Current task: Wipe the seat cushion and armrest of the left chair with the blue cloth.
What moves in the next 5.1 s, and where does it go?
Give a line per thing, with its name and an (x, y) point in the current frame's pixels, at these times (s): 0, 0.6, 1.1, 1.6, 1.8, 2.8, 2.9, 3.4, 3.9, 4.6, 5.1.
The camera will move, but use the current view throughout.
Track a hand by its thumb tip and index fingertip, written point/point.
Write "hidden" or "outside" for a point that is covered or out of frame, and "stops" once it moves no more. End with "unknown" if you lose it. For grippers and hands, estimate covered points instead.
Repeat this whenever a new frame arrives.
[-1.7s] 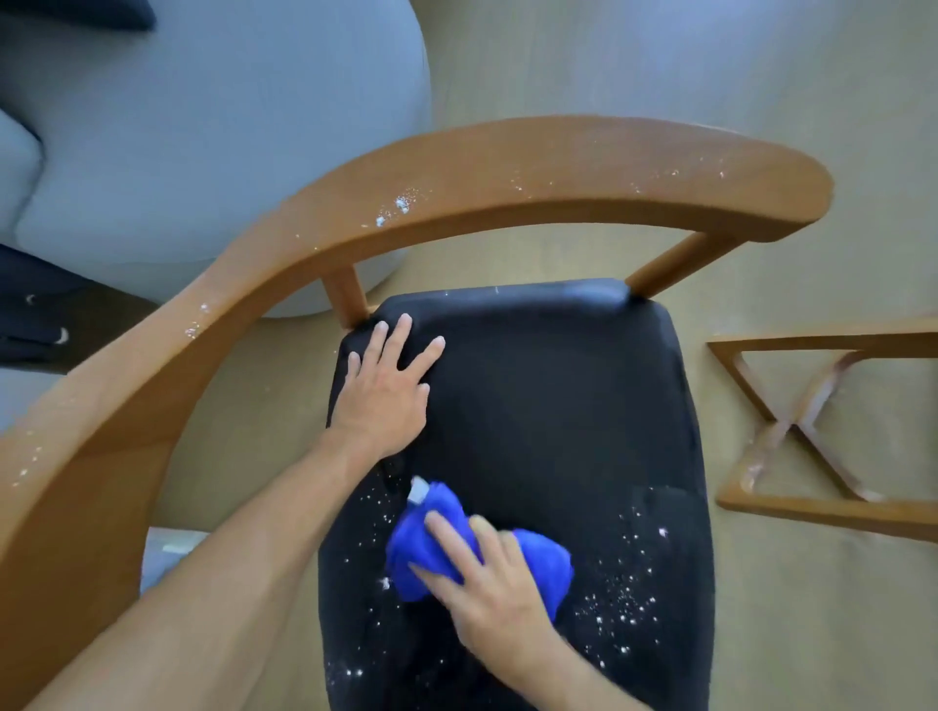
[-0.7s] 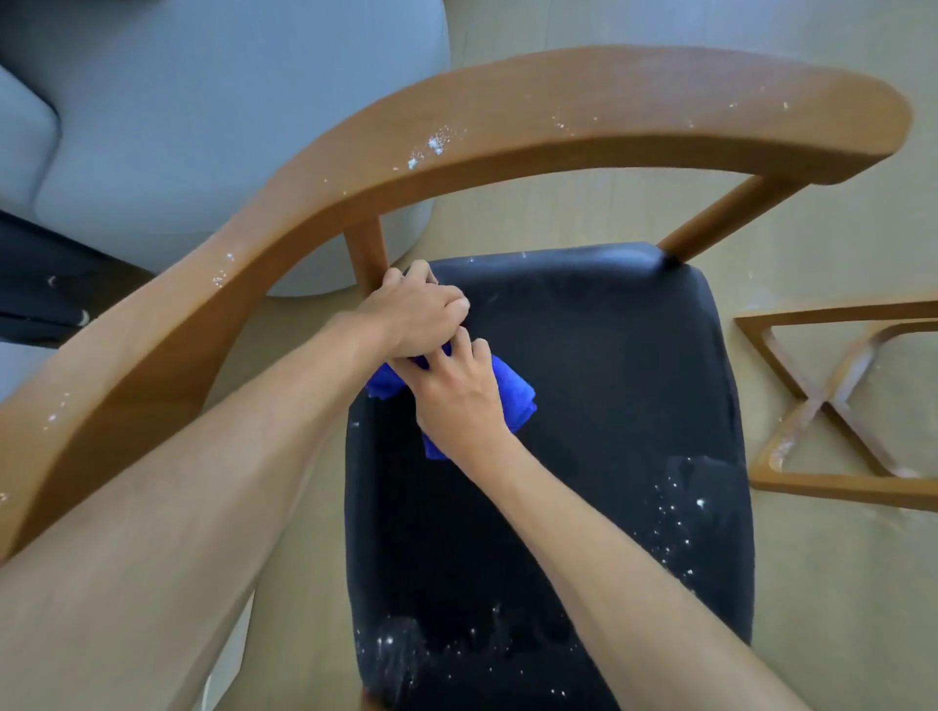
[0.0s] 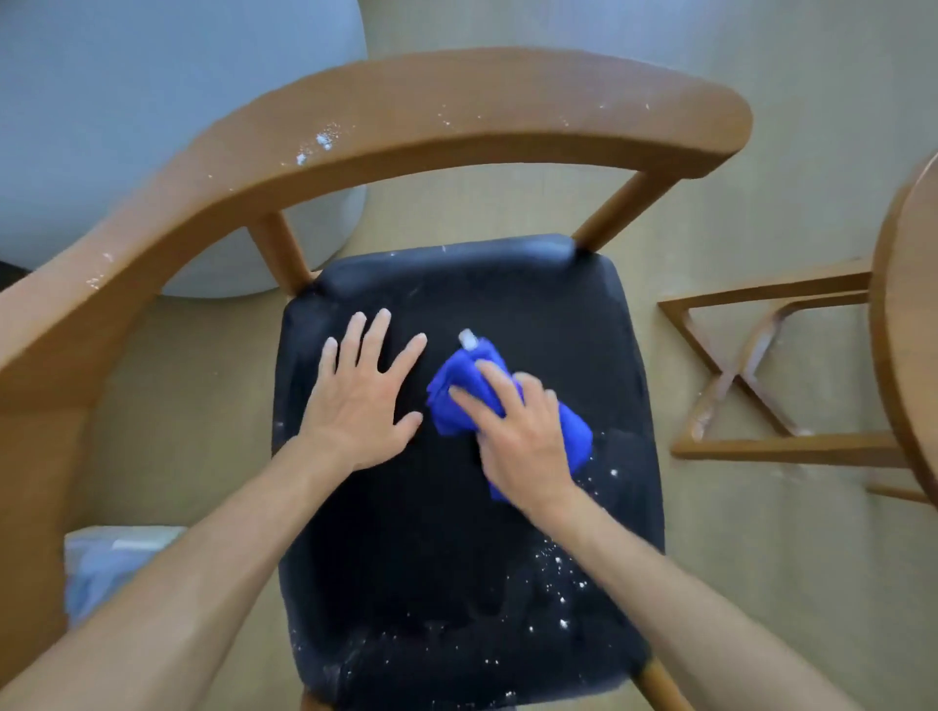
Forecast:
blue cloth: (507, 415) (612, 394) (563, 536) (423, 560) (363, 661) (605, 630) (594, 522) (472, 401) (469, 393) (341, 296) (409, 334)
left hand: (419, 412)/(416, 330) (418, 440)/(421, 349) (400, 471)/(401, 381) (397, 469)/(400, 382) (398, 471)/(400, 383) (398, 471)/(398, 382) (398, 471)/(399, 381) (400, 470)/(400, 379) (528, 389)/(503, 334) (357, 266)/(354, 232) (425, 321)/(429, 291)
right hand: (498, 419)/(464, 391) (601, 395)/(575, 363) (569, 534)/(531, 543) (408, 581)/(367, 549) outside (611, 655)/(600, 676) (595, 523)/(560, 541) (480, 383)/(482, 336) (546, 412)/(562, 372) stops

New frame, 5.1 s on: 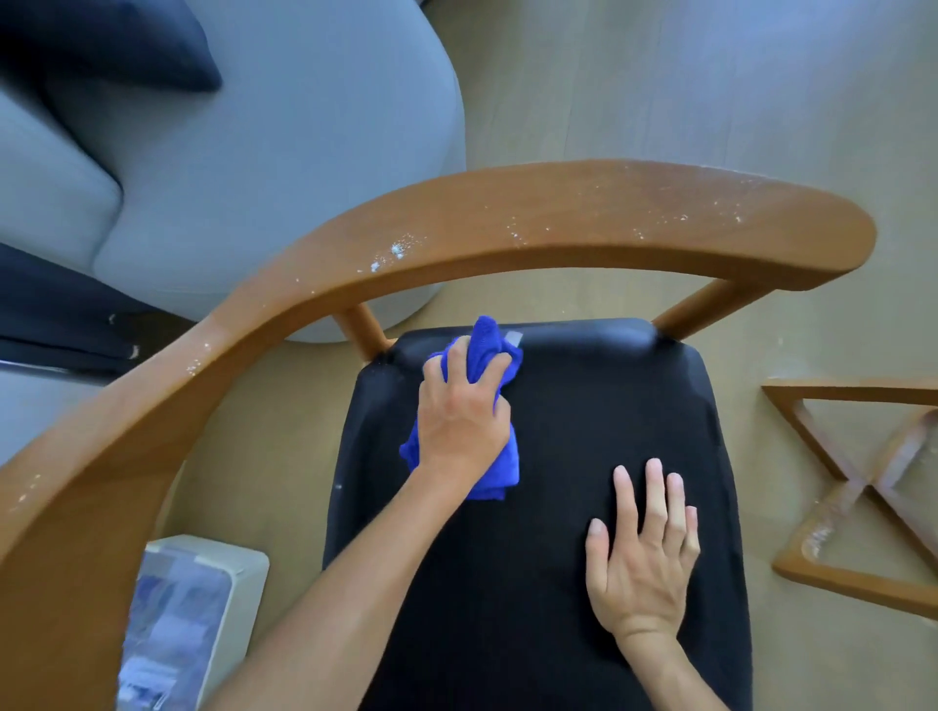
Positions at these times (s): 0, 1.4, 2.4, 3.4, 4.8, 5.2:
blue cloth: (466, 413) (364, 466) (589, 587) outside (671, 590) (695, 488)
left hand: (483, 402)/(491, 371) (364, 433)/(349, 406) (393, 549)/(407, 489) (350, 573)/(412, 497) (427, 595)/(414, 497) (428, 596)/(416, 497)
right hand: (602, 519)/(628, 470) (600, 514)/(626, 466) (549, 611)/(570, 540) outside (692, 603)/(657, 552) (689, 495)/(714, 445)

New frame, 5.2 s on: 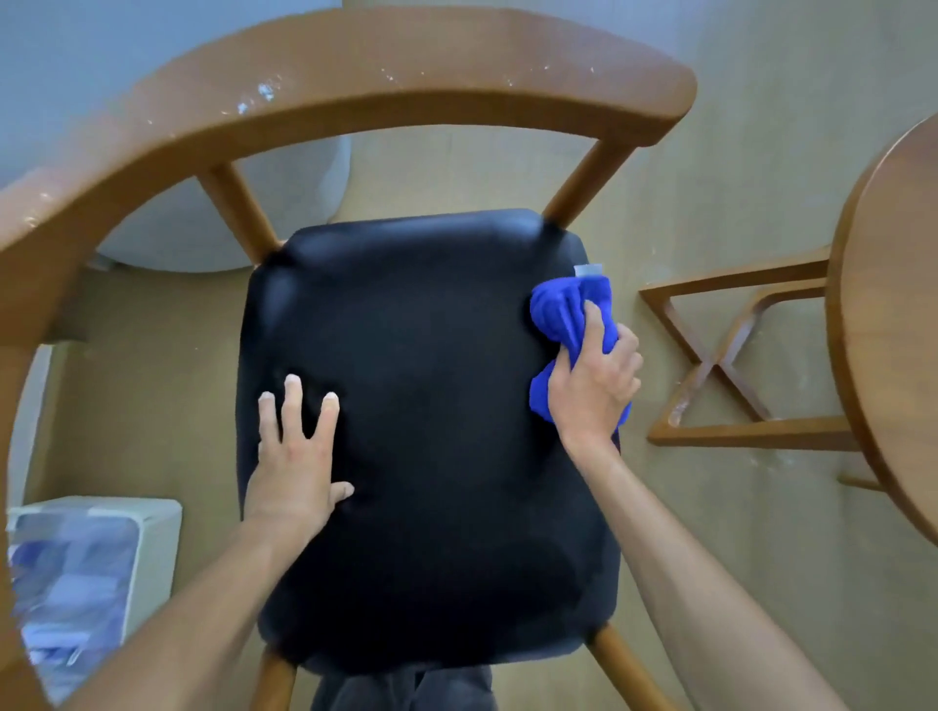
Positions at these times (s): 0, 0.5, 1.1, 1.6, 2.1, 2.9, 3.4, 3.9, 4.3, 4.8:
blue cloth: (577, 349) (503, 323) (512, 516) outside (414, 57) (575, 58) (247, 53) (513, 44) (218, 12) outside
left hand: (351, 476)/(330, 388) (355, 472)/(333, 384) (298, 439)/(291, 371) (152, 381)/(146, 343) (131, 197)/(86, 101) (179, 197)/(84, 59) (183, 218)/(97, 82) (171, 197)/(75, 49) outside (45, 292)/outside
right hand: (573, 355)/(591, 310) (477, 346)/(484, 292) (479, 546)/(461, 469) outside (393, 80)/outside (561, 61)/outside (174, 55)/outside outside outside (417, 25)/outside

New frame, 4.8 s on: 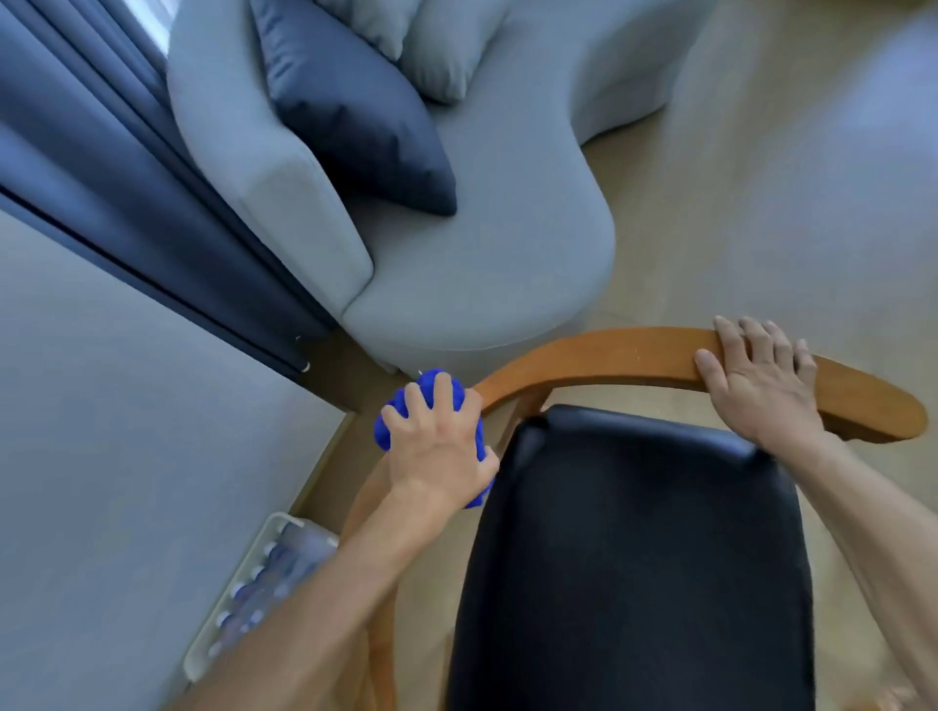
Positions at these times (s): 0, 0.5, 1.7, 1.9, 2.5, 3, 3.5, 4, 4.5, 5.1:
blue cloth: (432, 434) (378, 529) outside outside outside outside outside outside outside outside
left hand: (481, 447)/(454, 413) (430, 492)/(377, 459) outside outside outside outside outside outside outside outside
right hand: (704, 350)/(721, 322) (618, 396)/(642, 351) outside outside outside outside outside outside outside outside

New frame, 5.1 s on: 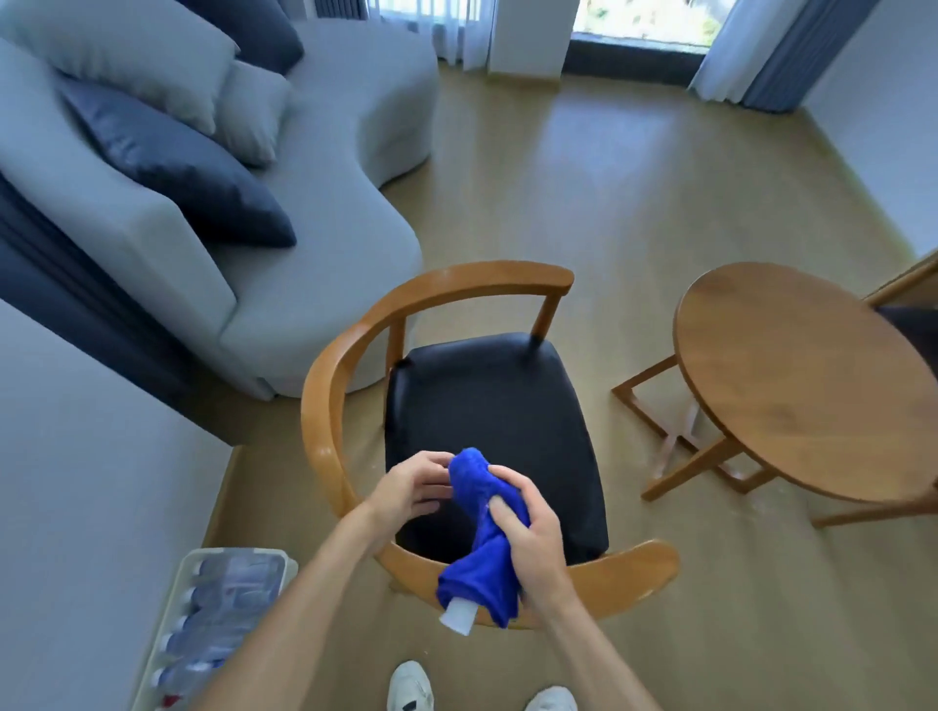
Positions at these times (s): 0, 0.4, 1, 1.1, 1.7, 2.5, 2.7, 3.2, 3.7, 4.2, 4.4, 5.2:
blue cloth: (484, 540) (593, 479) (695, 384) (686, 365) (687, 268) (675, 227) (656, 248) (656, 238) (672, 239) (621, 300) (590, 371) (500, 443)
left hand: (448, 469)/(462, 463) (561, 394)/(573, 364) (662, 300)/(688, 283) (688, 306)/(715, 277) (703, 199)/(704, 156) (647, 192)/(627, 112) (610, 173)/(586, 192) (613, 167)/(612, 202) (652, 206)/(613, 153) (625, 264)/(612, 217) (585, 340)/(561, 316) (441, 441)/(444, 447)
right hand: (492, 503)/(484, 474) (613, 423)/(605, 372) (721, 381)/(703, 316) (707, 371)/(697, 313) (759, 259)/(735, 256) (694, 121)/(663, 119) (696, 155)/(671, 157) (631, 131)/(641, 173) (679, 192)/(669, 140) (657, 274)/(703, 163) (575, 413)/(607, 310) (490, 457)/(490, 410)

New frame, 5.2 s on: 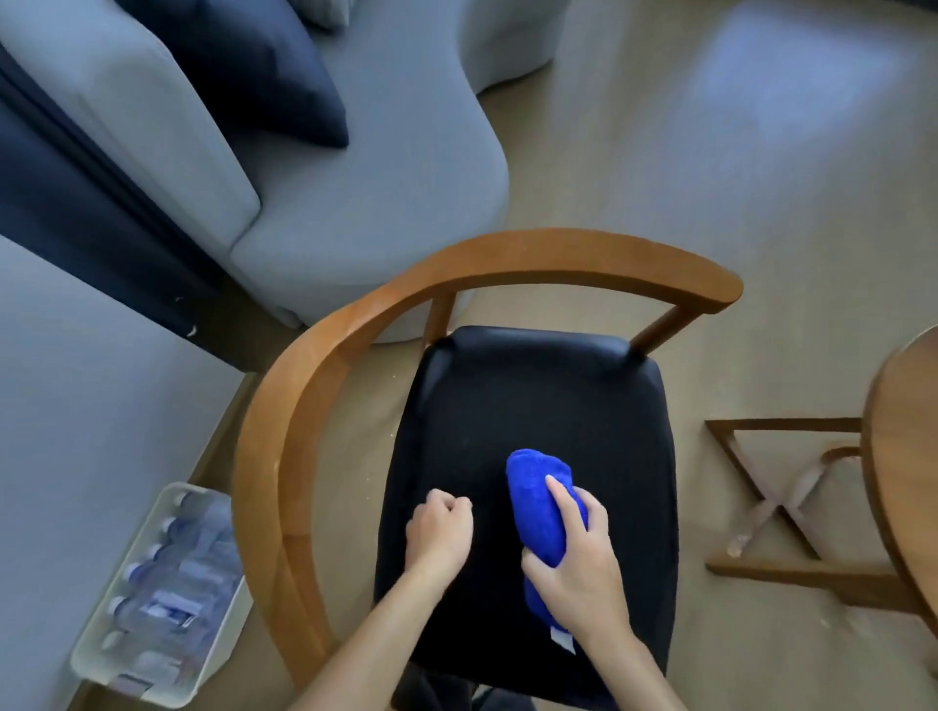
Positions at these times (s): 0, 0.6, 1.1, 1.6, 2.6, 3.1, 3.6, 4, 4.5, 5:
blue cloth: (547, 537) (476, 566) (456, 418) (583, 440) (577, 597) (655, 504) (546, 358) (442, 377) (622, 377) (635, 382)
left hand: (459, 501)/(463, 505) (393, 511)/(384, 475) (398, 523)/(382, 482) (484, 490)/(462, 416) (488, 499)/(479, 415) (489, 498)/(478, 414) (485, 498)/(475, 414) (486, 501)/(472, 425) (484, 500)/(476, 416) (488, 500)/(475, 416)
right hand: (525, 552)/(545, 479) (467, 571)/(438, 558) (453, 422)/(429, 394) (587, 448)/(557, 420) (579, 607)/(547, 587) (661, 512)/(644, 471) (539, 350)/(542, 315) (436, 393)/(418, 377) (613, 367)/(629, 339) (641, 383)/(633, 350)

